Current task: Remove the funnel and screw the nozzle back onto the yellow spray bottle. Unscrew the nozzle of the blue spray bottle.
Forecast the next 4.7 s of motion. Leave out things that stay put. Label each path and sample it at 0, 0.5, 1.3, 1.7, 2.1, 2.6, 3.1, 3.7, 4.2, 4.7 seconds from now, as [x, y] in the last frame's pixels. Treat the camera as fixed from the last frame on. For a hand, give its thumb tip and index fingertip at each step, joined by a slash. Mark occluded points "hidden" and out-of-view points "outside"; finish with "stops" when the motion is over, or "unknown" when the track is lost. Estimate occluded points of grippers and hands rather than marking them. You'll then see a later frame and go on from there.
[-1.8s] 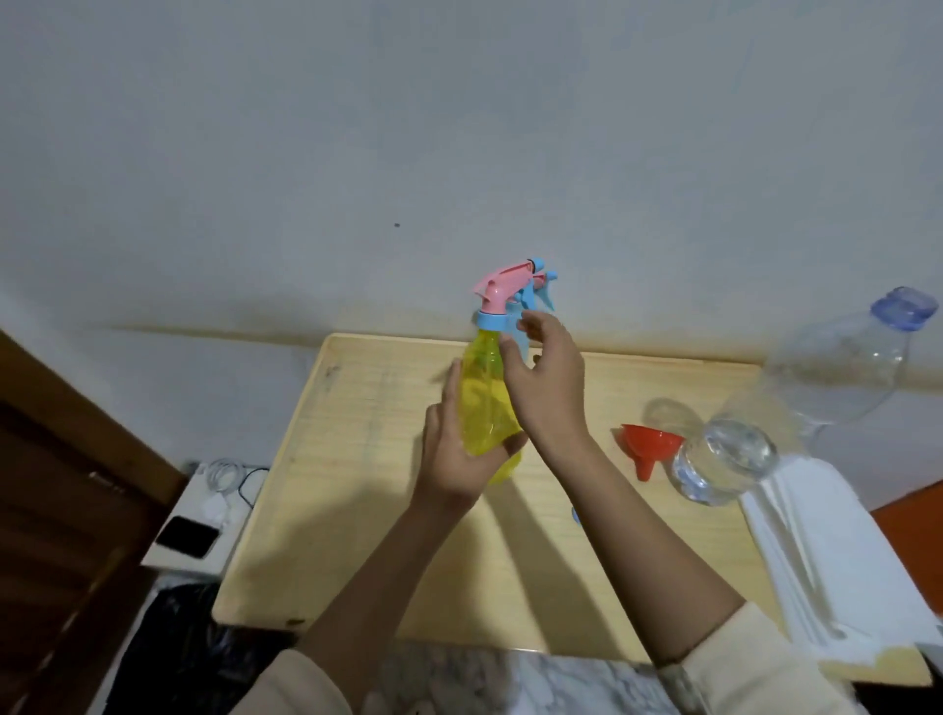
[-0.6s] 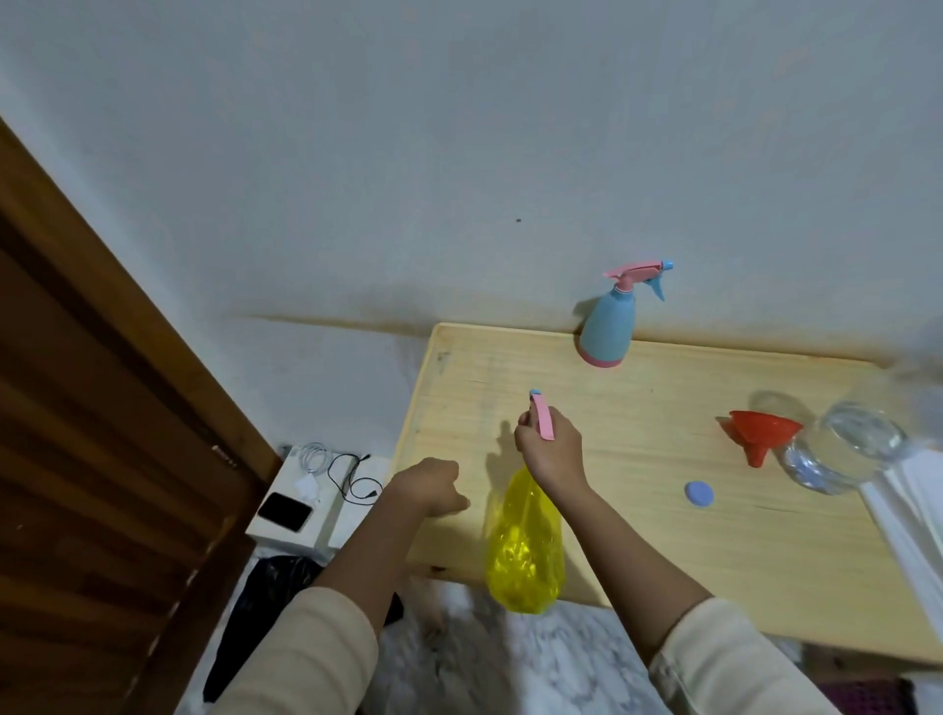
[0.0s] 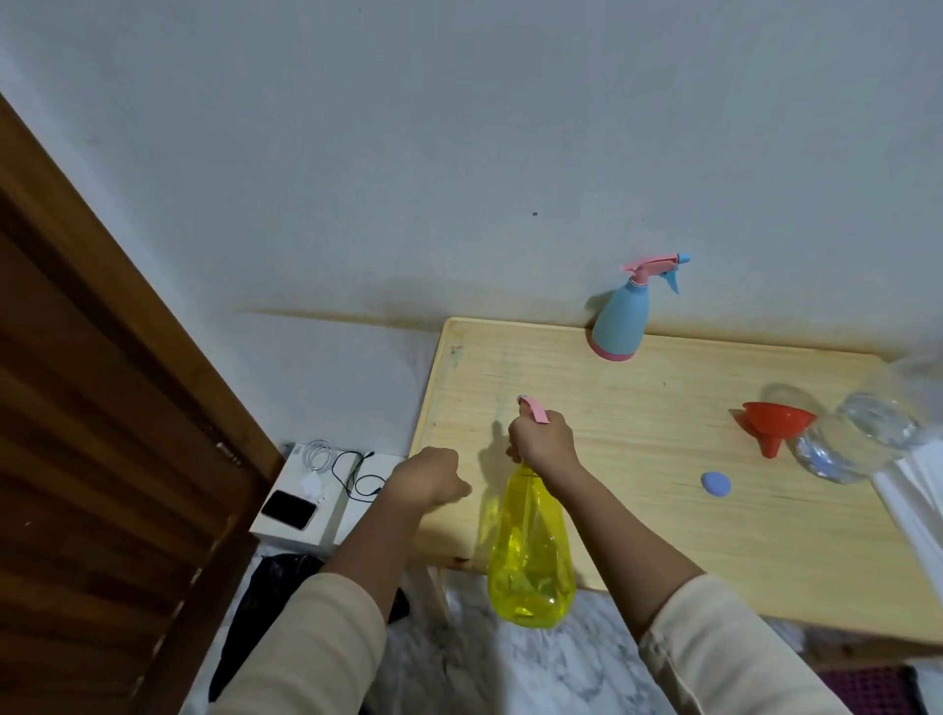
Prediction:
yellow spray bottle: [530, 538] [528, 543] [560, 433] [580, 325] [562, 298] [563, 290] [562, 298] [569, 304] stops
blue spray bottle: [620, 321] [620, 321] [620, 321] [620, 321] [620, 321] [620, 321] [615, 320] [662, 378] [697, 387] [694, 370]
pink and blue spray nozzle with tube: [657, 268] [657, 268] [657, 268] [657, 268] [657, 268] [657, 268] [654, 268] [737, 304] [770, 283] [758, 258]
left hand: [464, 484]/[449, 476] [456, 484]/[440, 477] [532, 415]/[541, 380] [603, 339]/[569, 314] [574, 327]/[569, 282] [580, 300]/[563, 274] [574, 305]/[552, 287] [682, 408]/[650, 337] [732, 417]/[702, 337] [735, 403]/[699, 313]
right hand: [519, 432]/[510, 403] [512, 432]/[501, 419] [557, 343]/[568, 336] [571, 275]/[600, 256] [564, 270]/[593, 258] [583, 268]/[608, 250] [626, 274]/[634, 279] [692, 315]/[708, 343] [765, 308]/[719, 303] [769, 294]/[748, 284]

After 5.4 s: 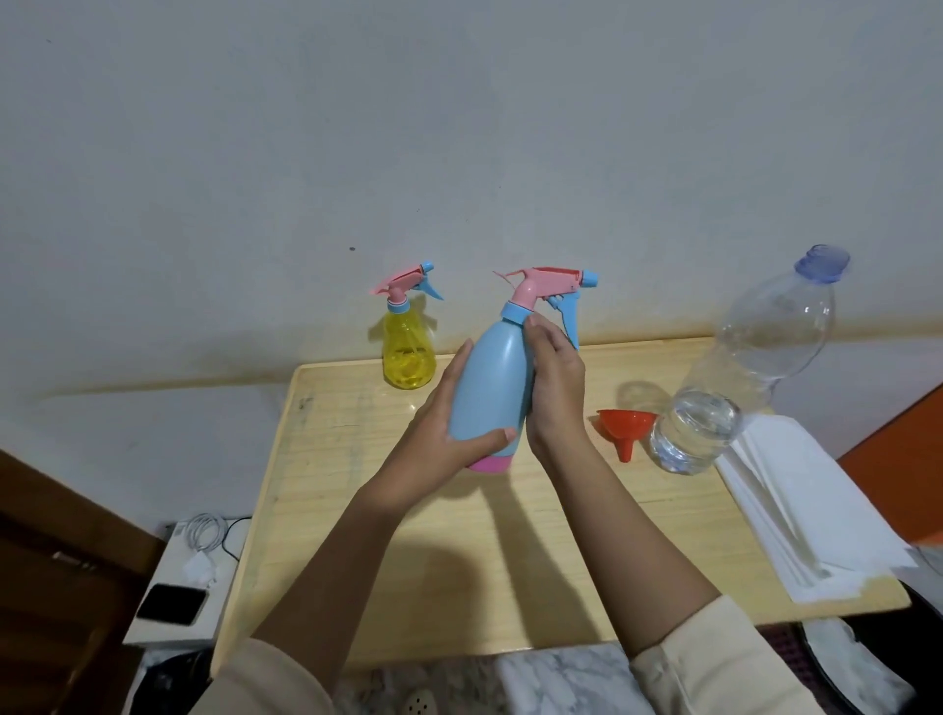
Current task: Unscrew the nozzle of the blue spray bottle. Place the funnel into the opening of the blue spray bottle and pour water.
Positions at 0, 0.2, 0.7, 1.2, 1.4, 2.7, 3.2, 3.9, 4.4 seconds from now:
blue spray bottle: [492, 391] [486, 401] [414, 410] [439, 444] [440, 448] [449, 449] [454, 447] [449, 462] [449, 466]
pink and blue spray nozzle with tube: [550, 286] [546, 298] [613, 237] [512, 417] [503, 430] [540, 467] stops
red funnel: [625, 429] [625, 429] [625, 429] [625, 429] [625, 429] [624, 405] [506, 365] [442, 395] [447, 401]
left hand: [517, 432]/[474, 336] [509, 438]/[470, 344] [447, 436]/[385, 371] [466, 478]/[421, 401] [464, 480]/[422, 408] [472, 481]/[435, 414] [481, 473]/[440, 417] [477, 485]/[445, 428] [474, 488]/[430, 458]
right hand: [522, 318]/[514, 321] [507, 313]/[503, 327] [575, 251]/[568, 251] [506, 447]/[512, 450] [499, 461]/[512, 461] [591, 387]/[651, 390] [492, 385]/[535, 349] [426, 432]/[465, 369] [451, 447]/[507, 381]

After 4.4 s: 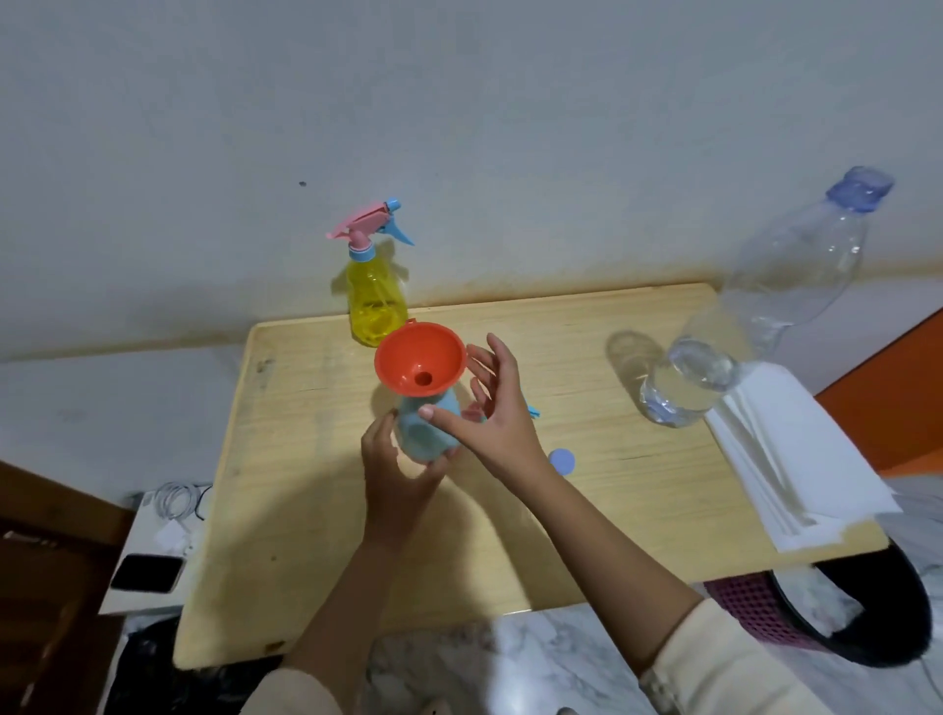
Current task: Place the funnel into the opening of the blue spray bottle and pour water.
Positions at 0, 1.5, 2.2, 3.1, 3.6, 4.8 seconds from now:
large clear plastic water bottle: [762, 304] [607, 361] [652, 391] [659, 383] [669, 382] [665, 390]
left hand: [455, 454]/[405, 422] [609, 350]/[517, 308] [565, 374]/[482, 373] [555, 377]/[492, 381] [564, 375]/[499, 377] [560, 380]/[492, 382]
right hand: [427, 412]/[488, 336] [605, 426]/[625, 317] [646, 444]/[618, 339] [650, 422]/[616, 329] [658, 415]/[625, 326] [656, 426]/[622, 337]

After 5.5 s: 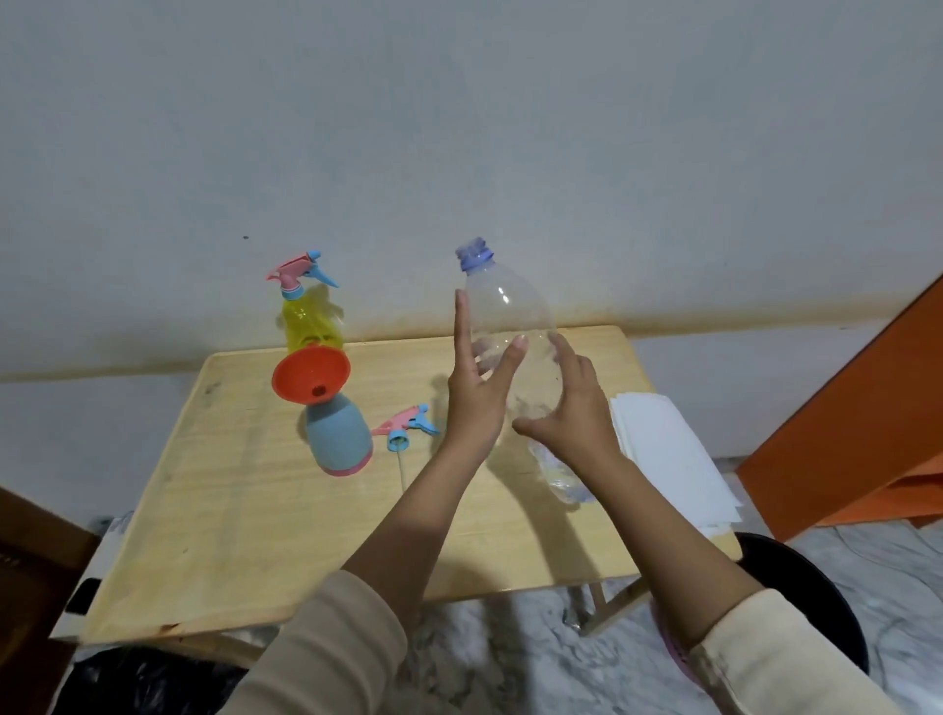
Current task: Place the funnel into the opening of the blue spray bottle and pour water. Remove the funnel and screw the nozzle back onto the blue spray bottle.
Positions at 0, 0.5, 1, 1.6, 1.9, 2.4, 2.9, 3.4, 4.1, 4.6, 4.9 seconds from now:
pink and blue spray nozzle with tube: [404, 425] [404, 425] [404, 425] [404, 425] [404, 425] [404, 425] [404, 425] [404, 425] [392, 418] [385, 410] [399, 413]
red funnel: [311, 376] [311, 376] [311, 376] [311, 376] [311, 376] [293, 370] [304, 326] [438, 399] [340, 363] stops
large clear plastic water bottle: [523, 369] [585, 332] [586, 336] [582, 342] stops
left hand: [536, 331]/[470, 279] [619, 329]/[583, 255] [619, 331]/[582, 260] [536, 369]/[523, 345] [366, 450]/[343, 439] [323, 423]/[318, 397] stops
right hand: [513, 420]/[551, 333] [545, 370]/[600, 322] [548, 380]/[601, 326] [565, 386]/[595, 364] [388, 411]/[418, 380] [279, 401]/[340, 344] [315, 360]/[372, 313] [453, 431]/[502, 388] [404, 420]/[411, 408] [397, 412]/[401, 405] [396, 425]/[408, 415]

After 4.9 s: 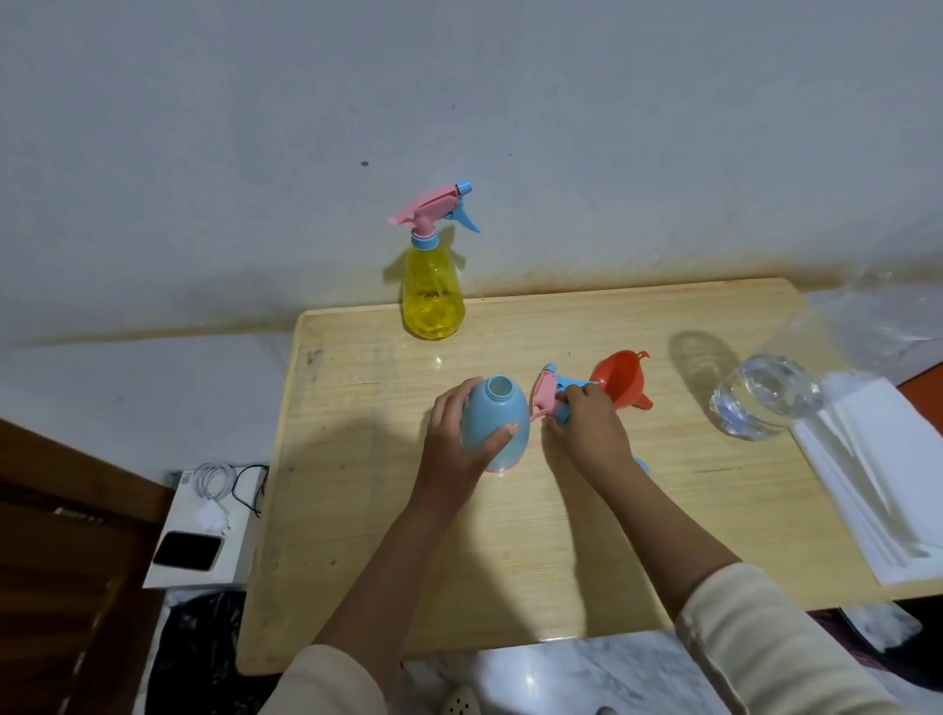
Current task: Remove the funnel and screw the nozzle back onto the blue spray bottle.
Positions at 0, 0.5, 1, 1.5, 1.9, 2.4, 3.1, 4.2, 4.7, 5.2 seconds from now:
blue spray bottle: [495, 423] [496, 423] [495, 424] [495, 421] [529, 400] [558, 370] [563, 374] [587, 361] [589, 363] [573, 402]
pink and blue spray nozzle with tube: [550, 392] [600, 240] [535, 237] [508, 346] [568, 284] [626, 244] [659, 240] [725, 220] [718, 237] [650, 271]
left hand: [517, 429]/[479, 379] [514, 428]/[483, 381] [516, 426]/[484, 379] [530, 453]/[480, 381] [559, 421]/[516, 336] [600, 399]/[542, 303] [611, 405]/[549, 298] [625, 442]/[581, 282] [631, 440]/[567, 300] [632, 487]/[542, 357]
right hand: [555, 409]/[562, 395] [585, 273]/[571, 266] [523, 283]/[516, 264] [499, 379]/[489, 362] [554, 319]/[541, 312] [615, 275]/[577, 275] [604, 265]/[607, 259] [648, 253]/[632, 257] [638, 257]/[622, 276] [624, 298]/[590, 312]

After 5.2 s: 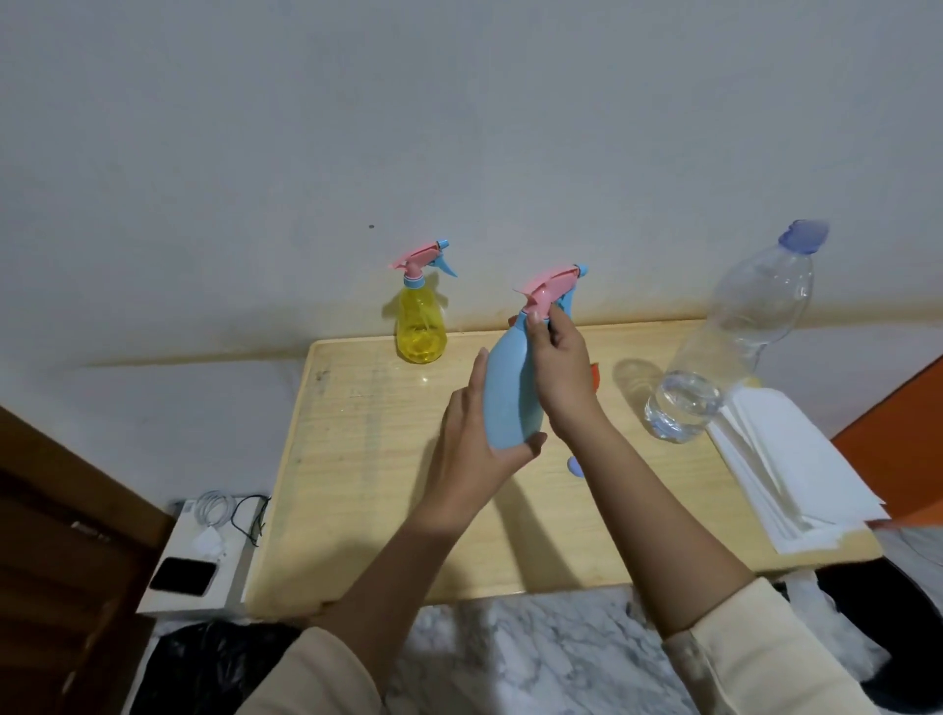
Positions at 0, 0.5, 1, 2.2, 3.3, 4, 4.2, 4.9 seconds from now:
blue spray bottle: [513, 386] [532, 459] [524, 500] [404, 638] [386, 635] [379, 614] [420, 548] [499, 340]
pink and blue spray nozzle with tube: [551, 289] [556, 332] [542, 370] [391, 495] [370, 484] [377, 465] [431, 414] [513, 284]
left hand: [547, 437]/[483, 346] [580, 506]/[499, 403] [575, 545]/[485, 448] [332, 570]/[312, 571] [306, 580]/[289, 589] [330, 557]/[314, 563] [384, 522]/[395, 507] [510, 353]/[505, 316]
right hand: [533, 305]/[516, 317] [542, 358]/[518, 369] [507, 371]/[536, 349] [375, 511]/[389, 521] [353, 506]/[354, 511] [357, 486]/[363, 488] [405, 432]/[412, 425] [495, 301]/[513, 275]

